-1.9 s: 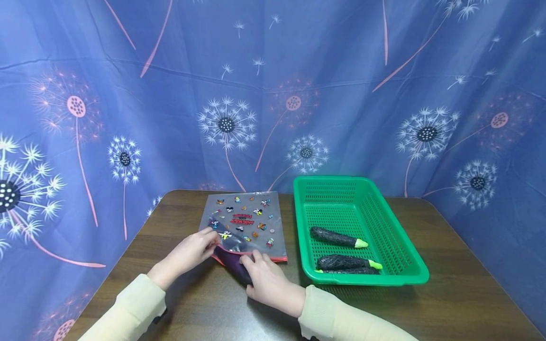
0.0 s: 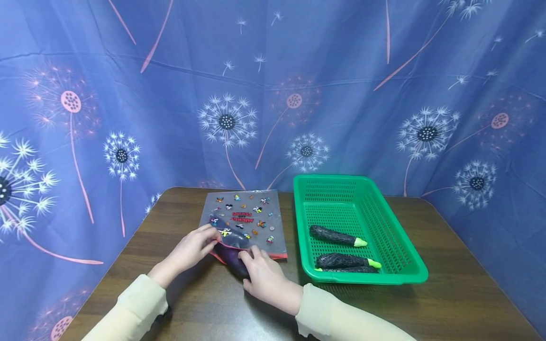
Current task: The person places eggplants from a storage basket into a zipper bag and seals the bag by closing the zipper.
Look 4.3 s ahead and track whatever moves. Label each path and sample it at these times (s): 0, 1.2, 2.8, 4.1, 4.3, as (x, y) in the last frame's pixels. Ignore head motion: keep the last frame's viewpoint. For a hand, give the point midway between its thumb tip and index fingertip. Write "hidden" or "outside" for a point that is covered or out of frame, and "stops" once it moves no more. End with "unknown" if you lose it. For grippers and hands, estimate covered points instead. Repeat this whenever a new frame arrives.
smooth purple eggplant: (232, 257) (231, 254) (227, 244) stops
right hand: (246, 272) (246, 267) (239, 257) stops

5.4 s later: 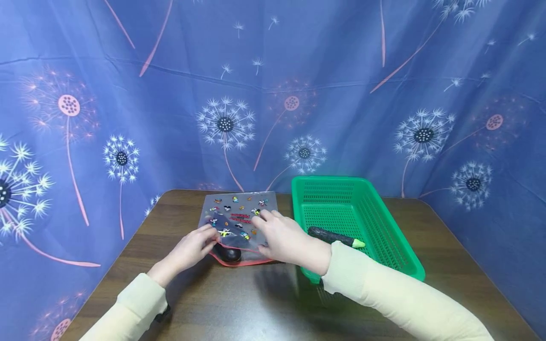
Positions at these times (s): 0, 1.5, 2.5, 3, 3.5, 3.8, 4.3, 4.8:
dark wrinkled eggplant with green stem: (334, 237) (334, 237) (334, 237) (335, 236) (336, 237) (336, 237) (335, 230) (335, 220)
right hand: (261, 239) (331, 222) (337, 235) (339, 239) (337, 239) (338, 239) (338, 230) (337, 220)

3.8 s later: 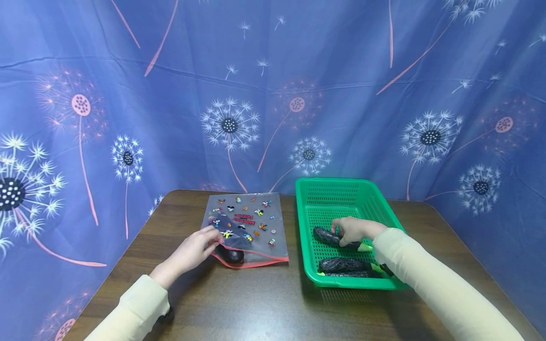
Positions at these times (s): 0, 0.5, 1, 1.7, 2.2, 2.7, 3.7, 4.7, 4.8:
dark wrinkled eggplant with green stem: (340, 240) (340, 232) (339, 222) (330, 216) (318, 218) (302, 218) (274, 234) (258, 252) (256, 252)
right hand: (342, 241) (342, 233) (341, 223) (332, 215) (319, 218) (303, 218) (277, 235) (261, 254) (260, 255)

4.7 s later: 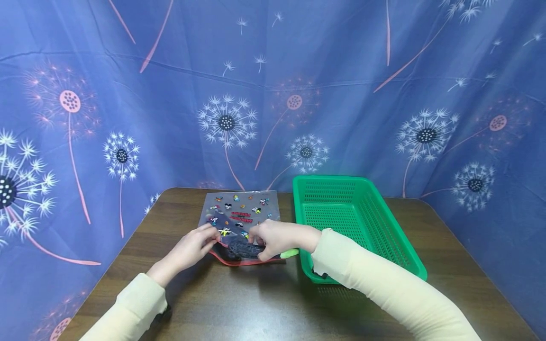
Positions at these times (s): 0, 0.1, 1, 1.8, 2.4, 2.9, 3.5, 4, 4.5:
dark wrinkled eggplant with green stem: (257, 251) (255, 251) (241, 261) (239, 263) (235, 263) stops
right hand: (259, 253) (258, 253) (243, 265) (239, 266) (235, 264) (234, 264) (234, 265) (240, 266) (250, 277)

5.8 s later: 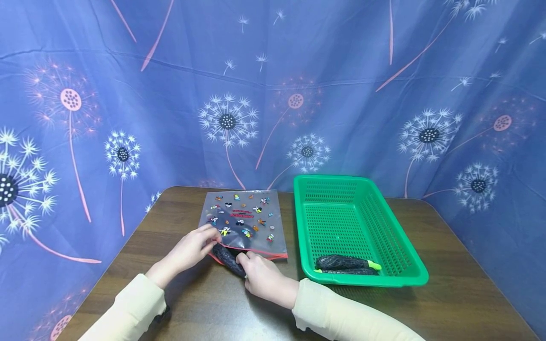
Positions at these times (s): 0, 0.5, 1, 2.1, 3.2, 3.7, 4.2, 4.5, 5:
dark wrinkled eggplant with green stem: (232, 261) (229, 259) (226, 255) (223, 253) (220, 248) (219, 247) (218, 245) stops
right hand: (248, 273) (243, 270) (238, 267) (246, 271) (241, 265) (239, 262) (234, 260) stops

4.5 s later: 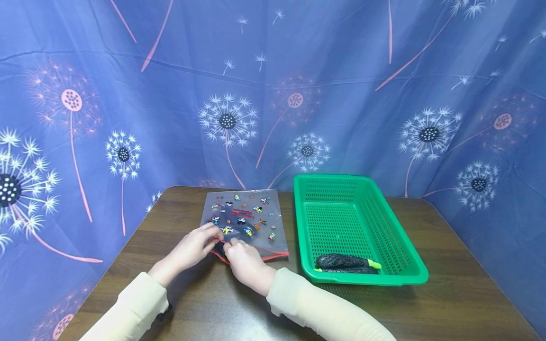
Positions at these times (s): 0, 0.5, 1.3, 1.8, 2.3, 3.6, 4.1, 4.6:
right hand: (234, 256) (234, 257) (237, 252) (244, 247) (266, 239) (325, 229) (343, 238) (357, 256)

